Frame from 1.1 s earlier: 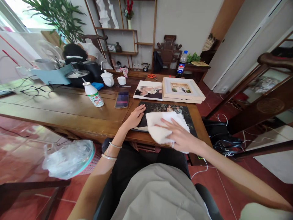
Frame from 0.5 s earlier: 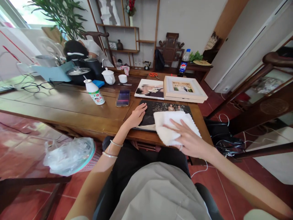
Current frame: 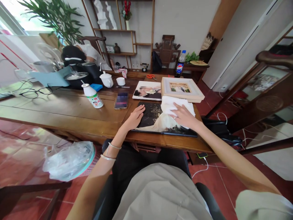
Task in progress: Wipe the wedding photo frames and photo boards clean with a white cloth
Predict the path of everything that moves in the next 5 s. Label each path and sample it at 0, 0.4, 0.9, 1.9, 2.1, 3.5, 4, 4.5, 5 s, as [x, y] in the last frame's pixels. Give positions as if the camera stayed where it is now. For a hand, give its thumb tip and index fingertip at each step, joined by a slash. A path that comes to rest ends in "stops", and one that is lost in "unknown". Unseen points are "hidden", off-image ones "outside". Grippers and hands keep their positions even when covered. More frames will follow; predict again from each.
white folded cloth: [177, 110] [165, 123] [166, 122] [162, 118] [164, 110] [178, 108] [171, 129] [186, 109] [174, 117]
right hand: [170, 116]/[167, 113] [165, 136]/[158, 135] [162, 135]/[156, 135] [153, 126]/[150, 122] [155, 117]/[152, 114] [177, 113]/[173, 110] [178, 144]/[169, 145] [184, 116]/[179, 115] [176, 129]/[169, 128]

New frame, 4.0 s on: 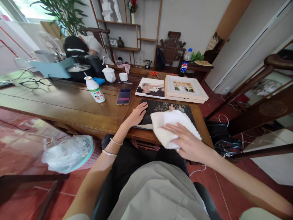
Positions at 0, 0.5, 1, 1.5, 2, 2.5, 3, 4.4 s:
white folded cloth: [174, 128] [189, 110] [178, 117] [173, 115] [183, 107] [169, 126] [187, 121] [181, 116]
right hand: [181, 144]/[171, 144] [187, 117]/[182, 115] [179, 129]/[171, 127] [174, 127]/[164, 126] [178, 113]/[172, 109] [174, 142]/[164, 141] [188, 134]/[181, 135] [180, 122]/[174, 121]

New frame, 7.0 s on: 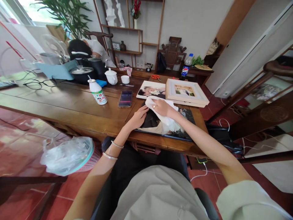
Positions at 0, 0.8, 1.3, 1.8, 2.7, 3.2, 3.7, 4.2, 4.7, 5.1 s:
white folded cloth: [162, 108] [164, 118] [166, 118] [166, 120] [170, 120] [173, 126] [175, 111] [174, 135] [182, 111] [178, 134]
right hand: [153, 105]/[149, 105] [153, 129]/[150, 125] [151, 125]/[149, 122] [161, 132]/[154, 126] [168, 129]/[162, 126] [170, 137]/[163, 135] [172, 116]/[167, 114] [176, 148]/[170, 150] [178, 115]/[173, 113] [182, 147]/[177, 149]

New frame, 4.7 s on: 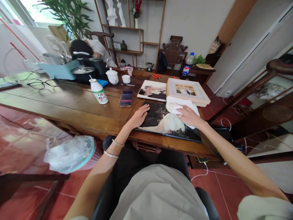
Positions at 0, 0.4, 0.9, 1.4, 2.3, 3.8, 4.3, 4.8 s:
white folded cloth: [183, 110] [178, 133] [186, 111] [188, 136] [197, 142] [187, 111] [185, 131] [187, 114]
right hand: [178, 114]/[174, 112] [183, 146]/[177, 148] [183, 114]/[180, 115] [191, 145]/[186, 147] [202, 149]/[195, 148] [181, 116]/[181, 116] [186, 145]/[181, 147] [179, 119]/[175, 119]

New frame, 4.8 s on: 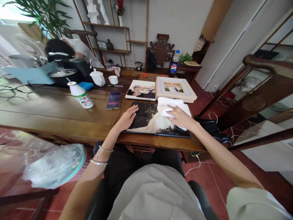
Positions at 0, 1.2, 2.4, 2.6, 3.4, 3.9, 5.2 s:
white folded cloth: [174, 111] [167, 124] [162, 126] [161, 115] [158, 126] [158, 106] [149, 130]
right hand: [167, 117]/[164, 117] [167, 137]/[160, 137] [161, 140]/[153, 138] [157, 122]/[151, 120] [155, 146]/[149, 142] [151, 110]/[147, 108] [137, 143]/[137, 140]

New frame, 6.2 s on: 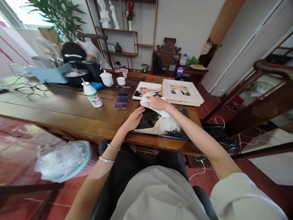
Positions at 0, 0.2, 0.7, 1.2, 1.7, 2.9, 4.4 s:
white folded cloth: [156, 104] [164, 105] [158, 130] [162, 107] [161, 128] [173, 108] [176, 120]
right hand: [151, 103]/[147, 103] [159, 105]/[155, 105] [150, 141]/[146, 139] [155, 114]/[150, 109] [155, 146]/[150, 140] [165, 114]/[162, 111] [176, 128]/[170, 128]

